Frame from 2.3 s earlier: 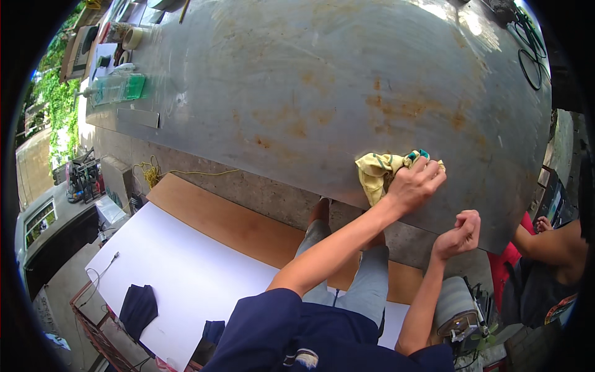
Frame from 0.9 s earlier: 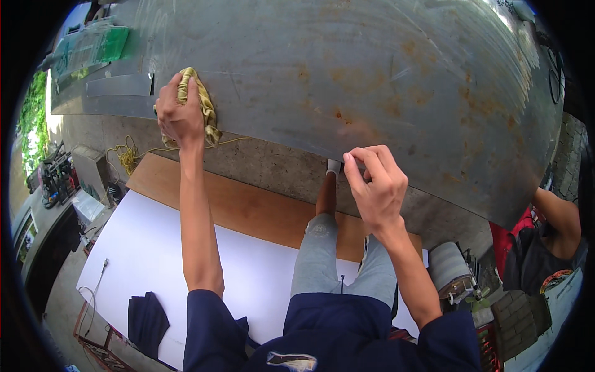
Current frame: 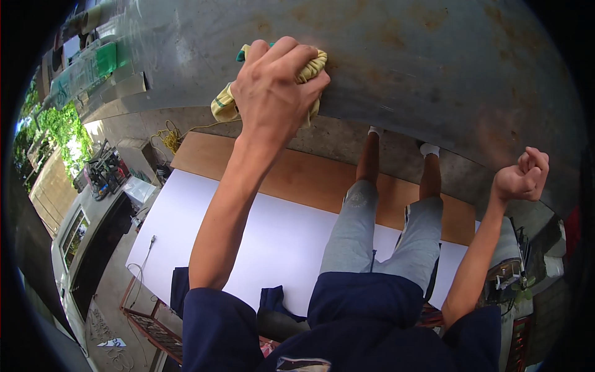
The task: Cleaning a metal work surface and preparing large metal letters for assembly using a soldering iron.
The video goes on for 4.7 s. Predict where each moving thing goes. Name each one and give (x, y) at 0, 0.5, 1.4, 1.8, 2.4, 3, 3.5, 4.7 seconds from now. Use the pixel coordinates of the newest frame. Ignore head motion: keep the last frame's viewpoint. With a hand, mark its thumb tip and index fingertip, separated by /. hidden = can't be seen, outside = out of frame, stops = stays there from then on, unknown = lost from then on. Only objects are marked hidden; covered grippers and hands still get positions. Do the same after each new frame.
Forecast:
yellow cleaning rag: (274, 82) (290, 87) (297, 85) (299, 79) (313, 105) (313, 96) (353, 80) (346, 74)
left hand: (313, 69)/(309, 59) (316, 63)/(305, 53) (308, 55)/(297, 45) (326, 59)/(313, 48) (318, 62)/(307, 51) (342, 57)/(330, 45) (391, 45)/(380, 32) (376, 40)/(368, 25)
right hand: (540, 165)/(529, 144) (543, 192)/(523, 142) (540, 200)/(519, 142) (542, 200)/(519, 141) (543, 200)/(519, 141) (542, 199)/(518, 143) (543, 200)/(518, 143) (544, 205)/(515, 145)

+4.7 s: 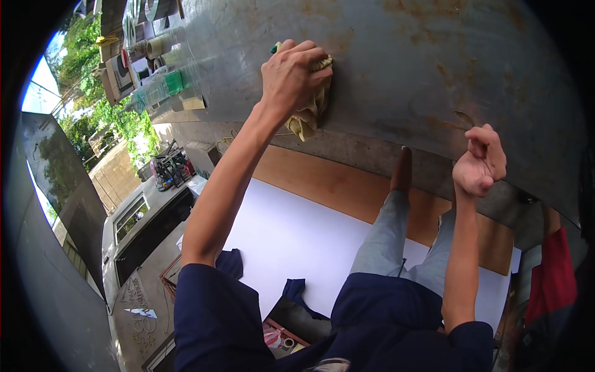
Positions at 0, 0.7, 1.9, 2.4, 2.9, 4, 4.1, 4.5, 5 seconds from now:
yellow cleaning rag: (309, 98) (301, 102) (305, 77) (322, 99) (277, 65) (339, 23) (342, 39) (327, 32) (333, 38)
left hand: (326, 70)/(321, 60) (323, 80)/(316, 72) (351, 73)/(347, 64) (289, 60)/(303, 52) (243, 68)/(233, 50) (340, 33)/(318, 11) (342, 46)/(326, 22) (335, 53)/(320, 31) (339, 55)/(329, 38)
right hand: (492, 182)/(470, 128) (490, 173)/(471, 126) (484, 172)/(469, 130) (480, 168)/(467, 133) (482, 168)/(470, 134) (486, 169)/(470, 135) (488, 169)/(470, 135) unknown

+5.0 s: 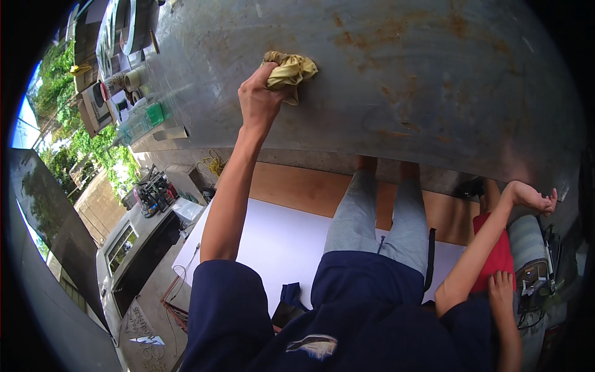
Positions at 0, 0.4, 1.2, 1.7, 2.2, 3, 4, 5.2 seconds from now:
yellow cleaning rag: (290, 72) (257, 59) (266, 84) (264, 76) (272, 73) (266, 62) (265, 51) (236, 69)
left hand: (297, 86)/(287, 72) (261, 66)/(244, 62) (294, 100)/(294, 96) (298, 88)/(295, 82) (311, 87)/(309, 82) (311, 75)/(307, 74) (304, 67)/(301, 65) (270, 49)/(267, 47)
right hand: (556, 210)/(546, 180) (555, 205)/(544, 174) (551, 198)/(541, 169) (556, 206)/(545, 175) stops

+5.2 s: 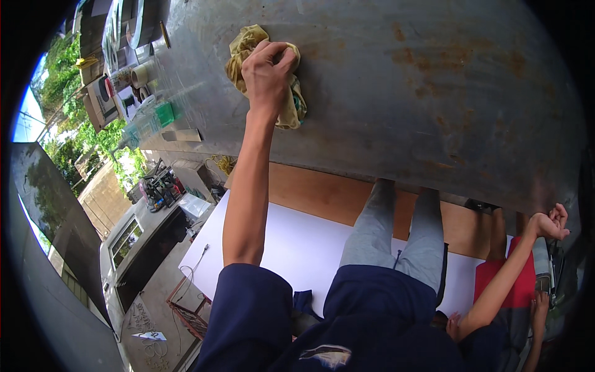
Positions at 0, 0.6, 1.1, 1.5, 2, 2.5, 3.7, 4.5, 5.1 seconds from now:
yellow cleaning rag: (265, 73) (368, 65) (331, 22) (349, 17) (354, 22) (208, 113) (208, 109) (493, 41) (482, 15)
left hand: (306, 53)/(302, 50) (419, 104)/(416, 101) (396, 41)/(393, 34) (398, 49)/(395, 44) (390, 65)/(389, 58) (226, 100)/(223, 99) (233, 104)/(229, 102) (530, 82)/(526, 76) (511, 62)/(511, 56)
right hand: (568, 232)/(560, 202) (566, 235)/(557, 205) (564, 235)/(556, 203) (563, 238)/(556, 203) (563, 232)/(557, 201) (388, 97)/(386, 87) (191, 154)/(181, 130) (504, 225)/(511, 227) (554, 215)/(548, 210)

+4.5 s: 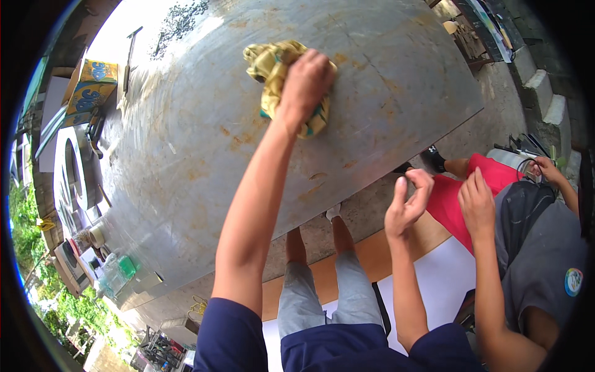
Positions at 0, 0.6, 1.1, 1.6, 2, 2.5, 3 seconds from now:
yellow cleaning rag: (284, 79) (261, 72) (258, 61) (285, 99) (244, 170) (391, 57) (169, 216)
left hand: (327, 73)/(321, 73) (303, 78)/(300, 75) (304, 71)/(299, 69) (317, 132)/(319, 126) (294, 188)/(296, 182) (430, 68)/(430, 65) (171, 198)/(170, 197)
right hand: (405, 179)/(412, 173) (444, 121)/(445, 126) (441, 114)/(442, 123) (441, 109)/(444, 121) (442, 117)/(443, 124) (448, 132)/(444, 123) (451, 115)/(445, 117)

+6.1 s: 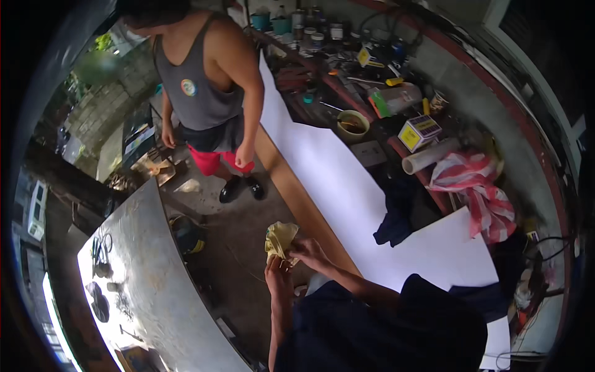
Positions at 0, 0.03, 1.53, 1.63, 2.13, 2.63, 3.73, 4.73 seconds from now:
left hand: (279, 256)/(282, 250) (284, 256)/(287, 250) (398, 305)/(399, 297) (403, 320)/(406, 312) outside outside outside (304, 301)/(305, 298)

